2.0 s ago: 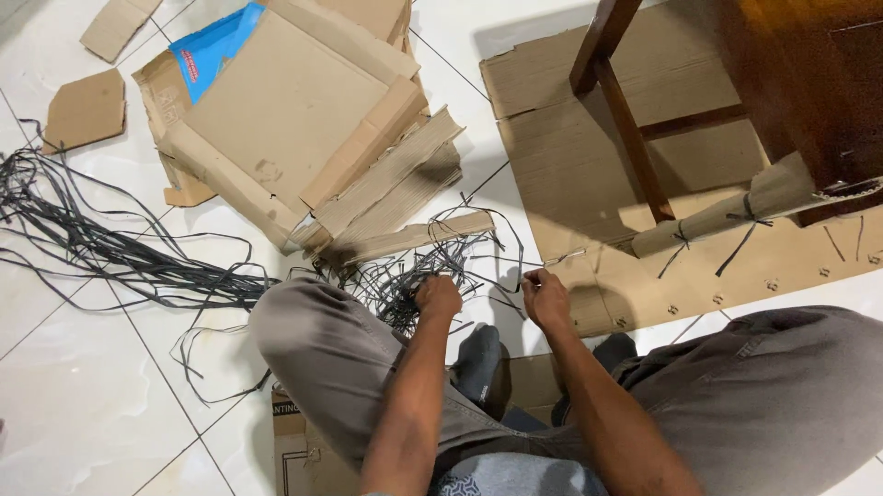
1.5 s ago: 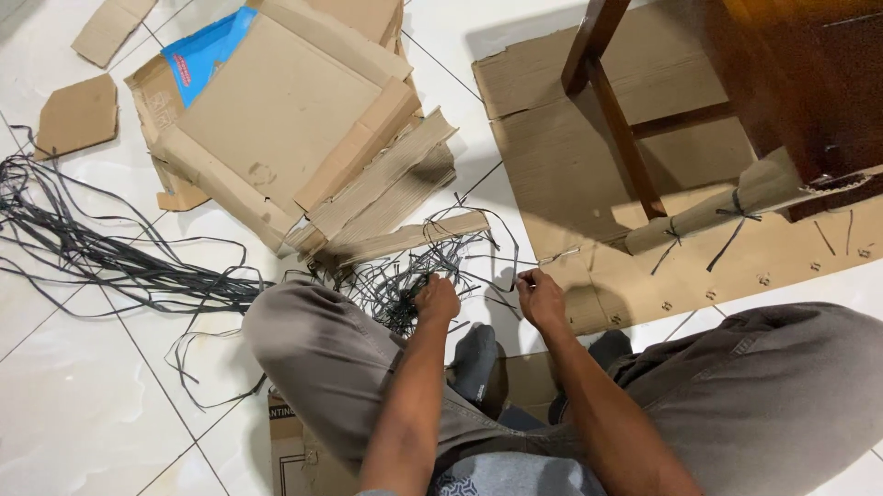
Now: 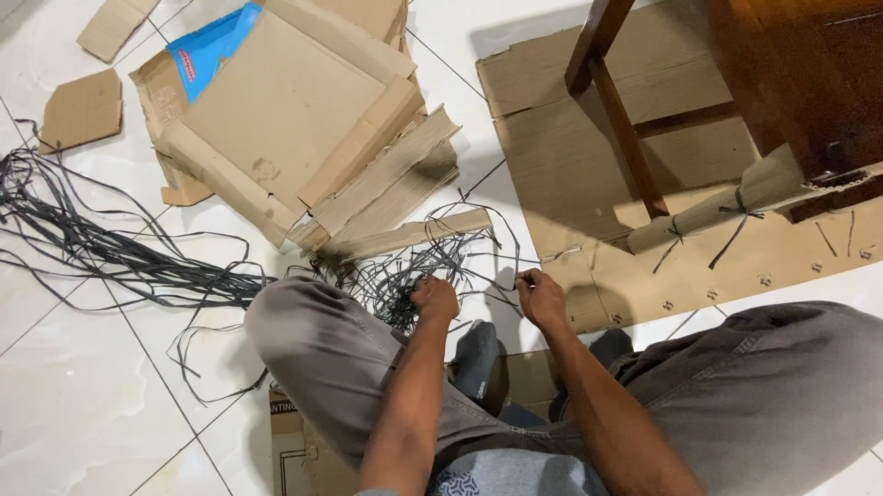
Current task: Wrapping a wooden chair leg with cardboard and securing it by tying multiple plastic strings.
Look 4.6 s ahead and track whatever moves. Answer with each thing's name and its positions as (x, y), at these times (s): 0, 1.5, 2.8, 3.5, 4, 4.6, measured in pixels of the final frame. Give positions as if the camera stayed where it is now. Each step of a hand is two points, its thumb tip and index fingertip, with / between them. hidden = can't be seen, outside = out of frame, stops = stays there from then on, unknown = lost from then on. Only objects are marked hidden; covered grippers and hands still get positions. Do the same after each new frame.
short black plastic string: (513, 280) (494, 283) (486, 255) (565, 270) (652, 272) (650, 246)
left hand: (447, 298)/(440, 292) (463, 268)/(473, 269) (452, 222)/(441, 221) (534, 223)/(525, 217) (604, 245)/(604, 239) (621, 220)/(625, 220)
right hand: (519, 284)/(518, 280) (520, 284)/(521, 281) (513, 262)/(511, 271) (588, 297)/(587, 300) (686, 320)/(678, 327) (688, 245)/(687, 247)

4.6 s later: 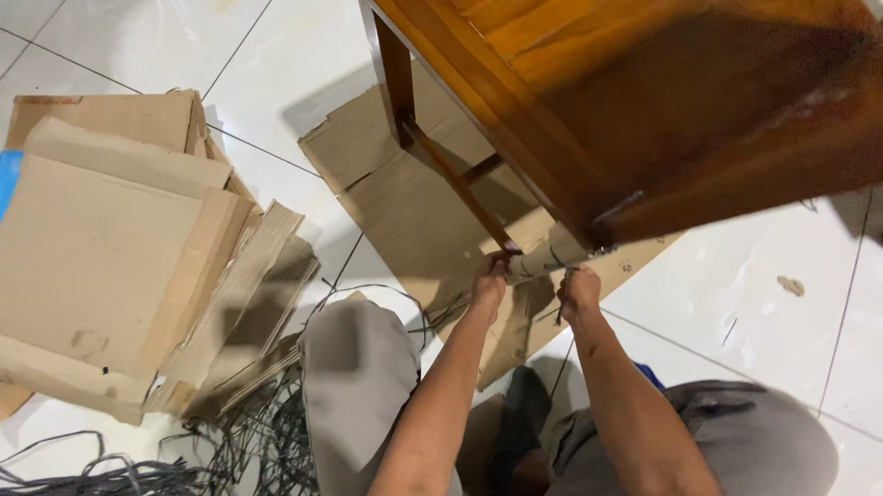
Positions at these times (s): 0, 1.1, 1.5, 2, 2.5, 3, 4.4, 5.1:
short black plastic string: (535, 276) (520, 282) (525, 299) (526, 310) (527, 313) (519, 305) stops
left hand: (501, 258)/(506, 253) (505, 284)/(498, 289) (519, 299)/(517, 303) (531, 295)/(528, 294) (523, 312)/(522, 310) (514, 316)/(513, 310) (514, 315)/(520, 315) (512, 298)/(500, 300)
right hand: (568, 264)/(568, 268) (554, 283)/(558, 283) (542, 309)/(537, 314) (532, 331)/(530, 331) (535, 335)/(533, 332) (525, 308)/(526, 298) (530, 330)/(526, 322) (527, 319)/(528, 319)

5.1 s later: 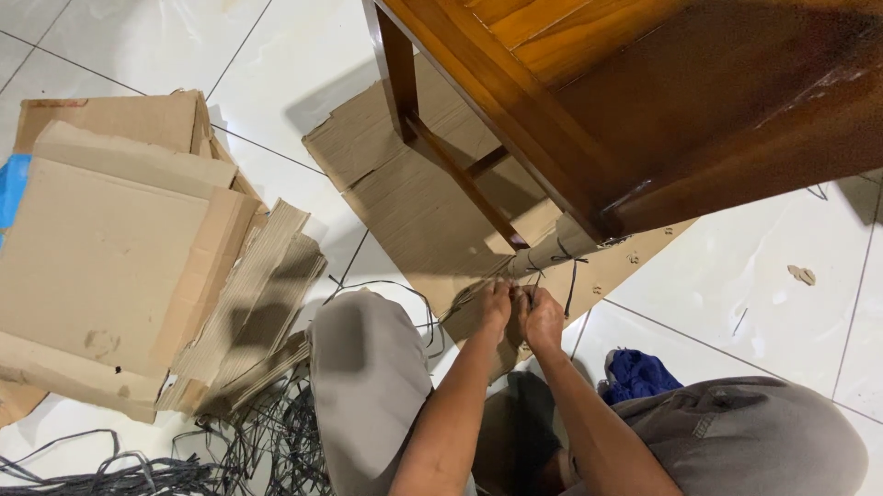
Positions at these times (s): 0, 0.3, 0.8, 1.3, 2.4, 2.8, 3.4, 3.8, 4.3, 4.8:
left hand: (508, 275)/(496, 279) (501, 274)/(515, 286) (513, 293)/(523, 288) (503, 269)/(498, 277) (493, 260)/(490, 262) (523, 285)/(525, 282) (522, 289)/(522, 290) (514, 291)/(519, 288) (509, 289)/(509, 292) (509, 266)/(487, 265)
right hand: (522, 294)/(523, 295) (520, 291)/(520, 295) (520, 292)/(521, 294) (537, 287)/(538, 286) (540, 278)/(544, 283) (536, 298)/(530, 304) (533, 278)/(528, 283) (524, 278)/(522, 282) stops

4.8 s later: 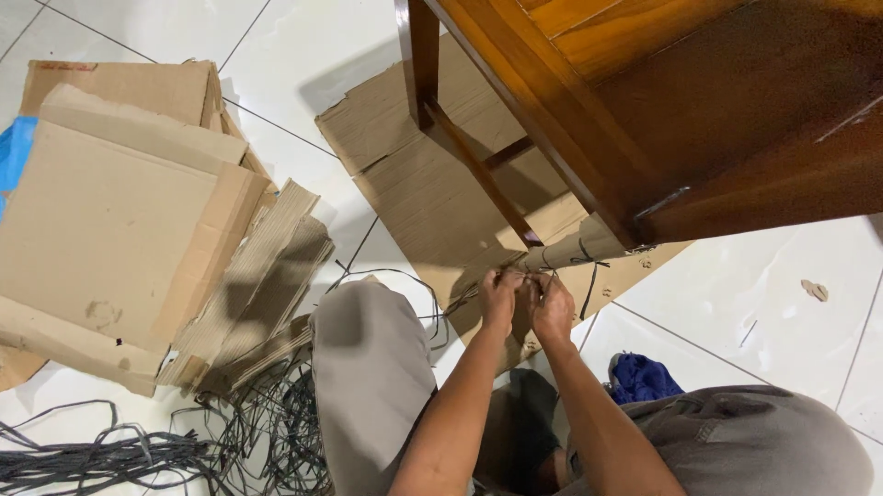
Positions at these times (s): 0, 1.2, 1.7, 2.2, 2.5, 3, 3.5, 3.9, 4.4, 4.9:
left hand: (520, 268)/(496, 265) (526, 269)/(511, 272) (520, 277)/(520, 277) (521, 276)/(523, 274) (510, 268)/(513, 274) (509, 253)/(509, 264) (529, 275)/(526, 267) (525, 274)/(521, 271) (520, 276)/(521, 274) (527, 274)/(525, 272)

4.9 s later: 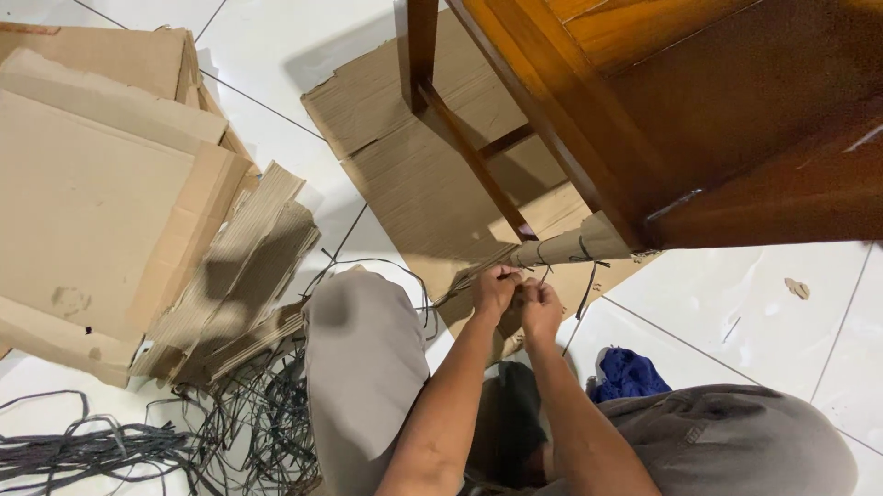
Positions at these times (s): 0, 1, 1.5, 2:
left hand: (521, 275)/(519, 274) (518, 273)/(514, 274) (496, 235)/(498, 237) (492, 178)/(496, 163)
right hand: (526, 282)/(523, 285) (512, 306)/(512, 297) (637, 270)/(636, 261) (777, 212)/outside

